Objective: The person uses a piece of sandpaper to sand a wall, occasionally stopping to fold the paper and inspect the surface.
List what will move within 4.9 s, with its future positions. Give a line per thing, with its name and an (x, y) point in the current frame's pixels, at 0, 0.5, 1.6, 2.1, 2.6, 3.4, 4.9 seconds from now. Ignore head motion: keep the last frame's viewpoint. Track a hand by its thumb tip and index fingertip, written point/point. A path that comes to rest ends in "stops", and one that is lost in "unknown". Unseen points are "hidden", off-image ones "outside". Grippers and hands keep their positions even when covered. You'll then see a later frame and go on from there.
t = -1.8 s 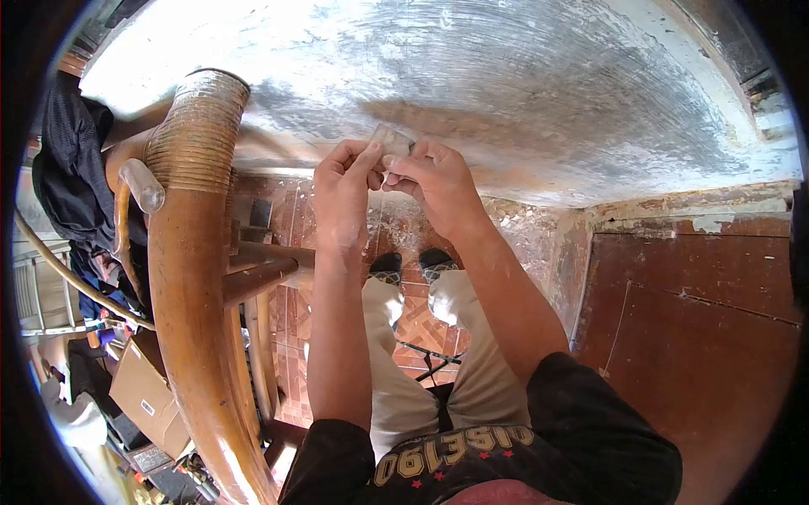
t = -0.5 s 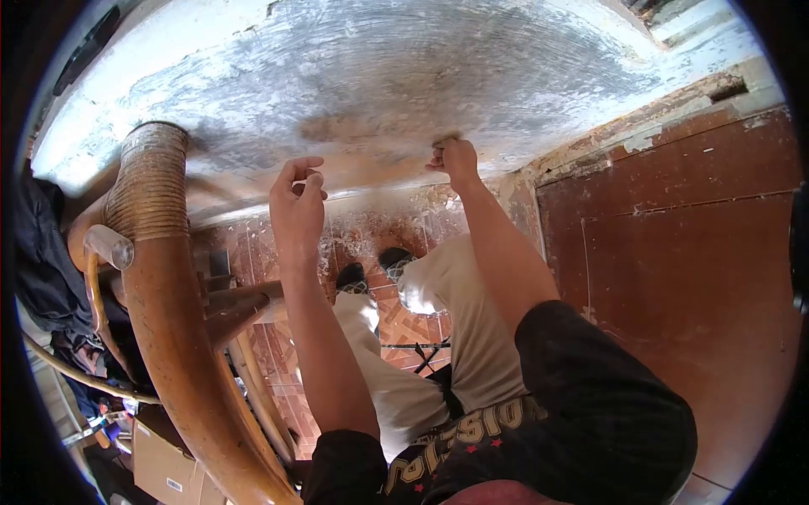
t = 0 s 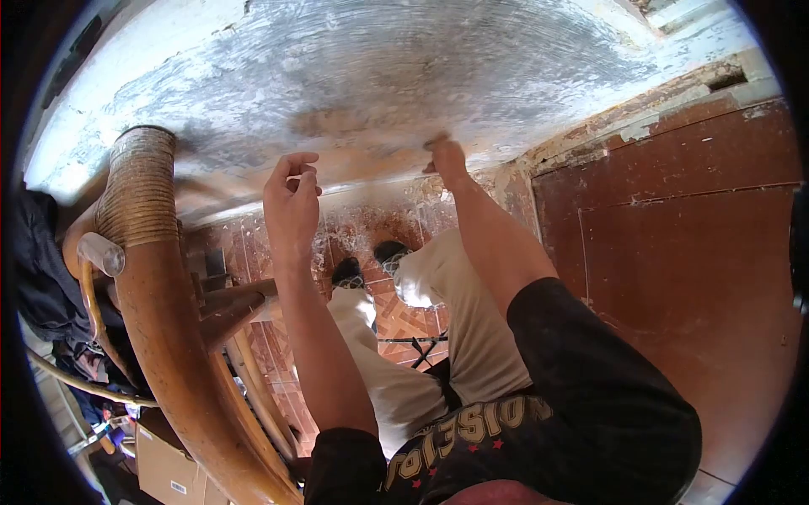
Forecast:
left hand: (308, 171)/(315, 159) (312, 174)/(318, 161) (313, 174)/(319, 164) (316, 174)/(322, 162) (325, 173)/(330, 162) (327, 166)/(328, 162) (324, 165)/(324, 162)
right hand: (433, 141)/(429, 152) (438, 138)/(430, 140) (445, 130)/(436, 134) (438, 135)/(431, 137) (445, 132)/(437, 133) (436, 148)/(434, 144) (442, 135)/(437, 135)

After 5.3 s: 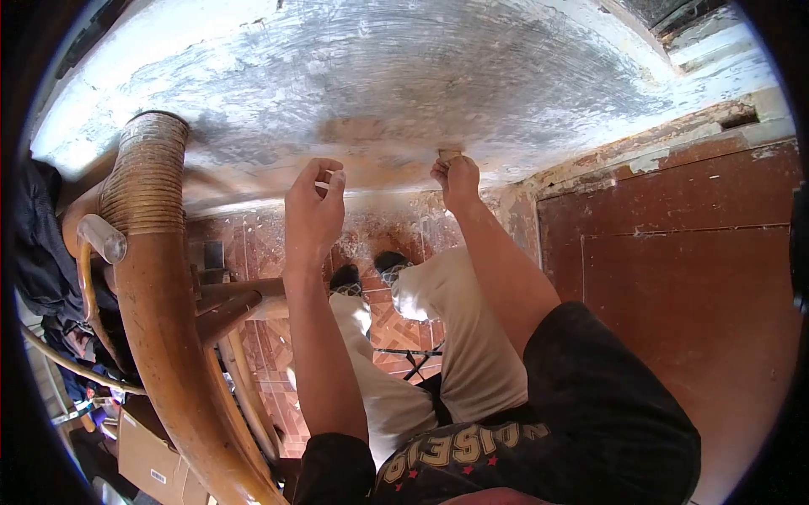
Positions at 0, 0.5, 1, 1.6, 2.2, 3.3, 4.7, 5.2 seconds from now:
small folded piece of sandpaper: (449, 155) (445, 157) (451, 150) (445, 157) (450, 151) (444, 152) (448, 150) (457, 138)
left hand: (338, 174)/(339, 170) (340, 176)/(340, 170) (339, 177)/(338, 168) (346, 182)/(345, 171) (354, 196)/(359, 180) (347, 206)/(355, 186) (358, 207)/(360, 189) (354, 204)/(356, 184)
right hand: (450, 153)/(443, 155) (446, 155)/(435, 158) (456, 146)/(442, 154) (444, 153)/(437, 165) (447, 151)/(444, 156) (430, 171)/(432, 176) (448, 150)/(438, 150) (461, 134)/(456, 145)

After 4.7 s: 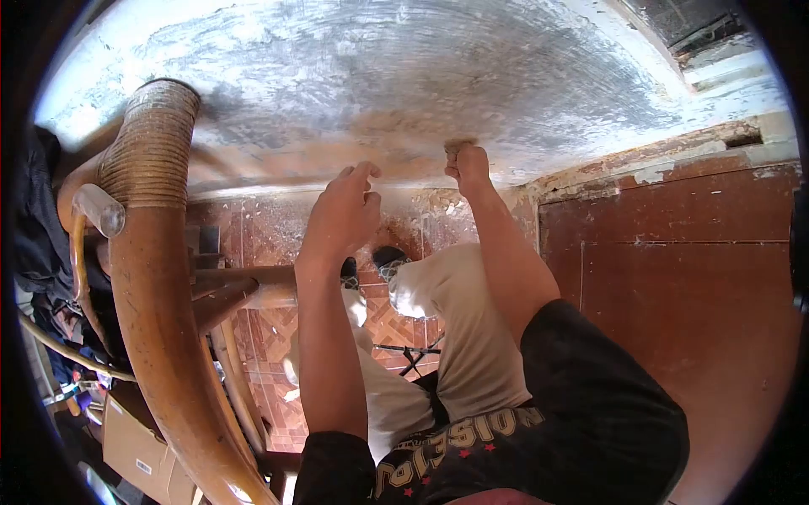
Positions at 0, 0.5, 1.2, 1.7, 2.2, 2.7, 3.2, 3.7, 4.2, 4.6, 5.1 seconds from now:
small folded piece of sandpaper: (459, 148) (471, 136) (459, 145) (468, 136) (465, 136) (462, 136) (446, 143) (460, 134) (451, 148) (456, 141) (452, 139)
right hand: (459, 147)/(449, 146) (475, 132)/(470, 143) (462, 142)/(454, 151) (464, 129)/(452, 135) (469, 133)/(454, 141) (468, 129)/(451, 140) (452, 136)/(441, 143) (462, 131)/(452, 138) (442, 152)/(444, 156) (451, 139)/(443, 145) (449, 139)/(442, 141)

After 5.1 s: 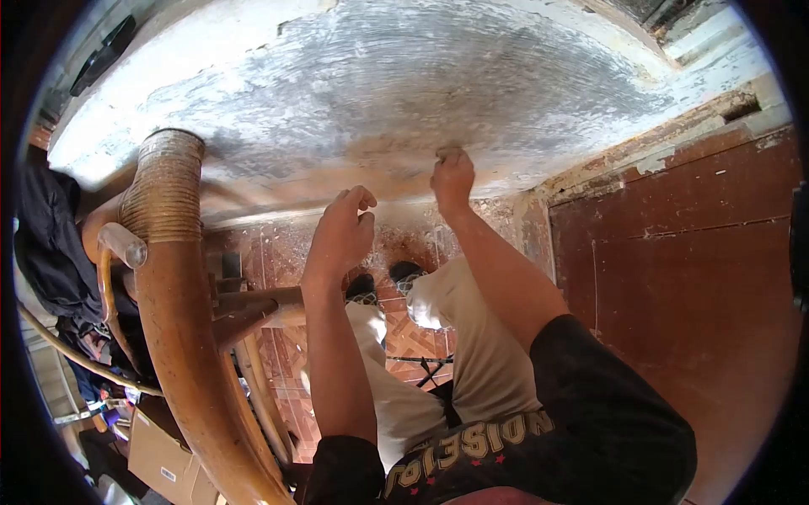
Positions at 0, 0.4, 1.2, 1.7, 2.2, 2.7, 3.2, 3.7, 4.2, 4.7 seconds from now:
small folded piece of sandpaper: (447, 153) (449, 154) (454, 169) (465, 151) (462, 158) (469, 146) (443, 157) (429, 165) (418, 167) (417, 164)
right hand: (444, 153)/(437, 155) (447, 155)/(438, 157) (464, 154)/(461, 155) (467, 149)/(457, 156) (462, 153)/(450, 157) (467, 146)/(463, 153) (449, 152)/(445, 157) (428, 151)/(420, 156) (425, 158)/(414, 160) (427, 154)/(423, 162)

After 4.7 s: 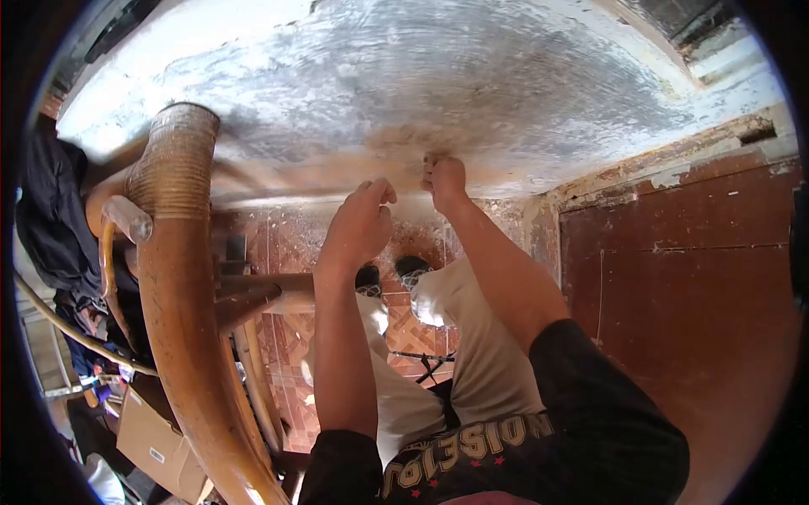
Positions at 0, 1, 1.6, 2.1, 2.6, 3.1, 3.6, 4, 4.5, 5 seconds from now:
right hand: (446, 149)/(441, 157) (442, 143)/(441, 153) (436, 156)/(430, 155) (440, 151)/(434, 156) (433, 155)/(427, 156) (433, 149)/(424, 152) (426, 152)/(417, 154) (429, 149)/(421, 149) (408, 154)/(406, 157) (409, 166)/(415, 158)

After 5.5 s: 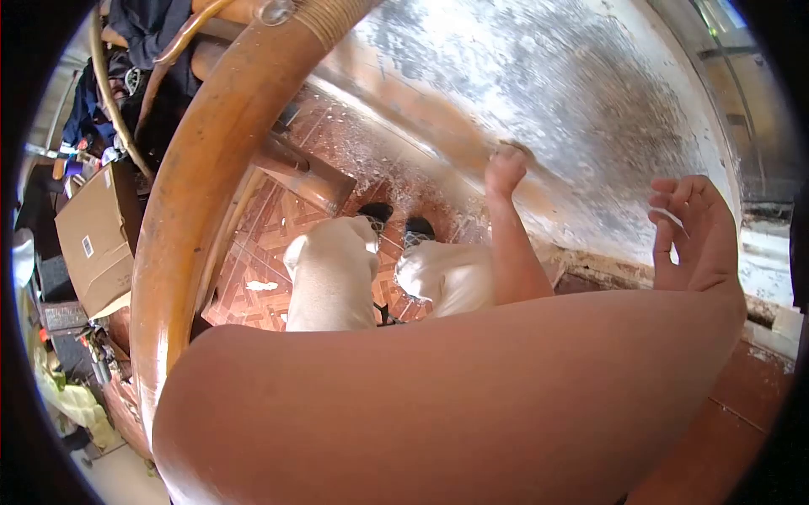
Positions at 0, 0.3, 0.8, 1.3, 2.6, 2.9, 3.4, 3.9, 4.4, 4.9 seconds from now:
small folded piece of sandpaper: (511, 150) (512, 150) (512, 150) (513, 147) (492, 131) (496, 137) (493, 145) (502, 140) (480, 116) hidden
left hand: (594, 310)/(596, 293) (604, 333)/(605, 318) (612, 365)/(612, 353) (488, 177)/(492, 176) (404, 69)/(419, 71) (392, 64)/(405, 67) (389, 64)/(403, 67) (391, 66)/(403, 69) (446, 92)/(449, 99) (453, 102)/(458, 104)
right hand: (505, 144)/(499, 152) (501, 147)/(499, 152) (496, 147)/(501, 149) (513, 141)/(504, 140) (492, 130)/(489, 124) (495, 138)/(493, 132) (496, 146)/(495, 135) (499, 144)/(499, 134) (485, 114)/(475, 111) (479, 102)/(490, 104)

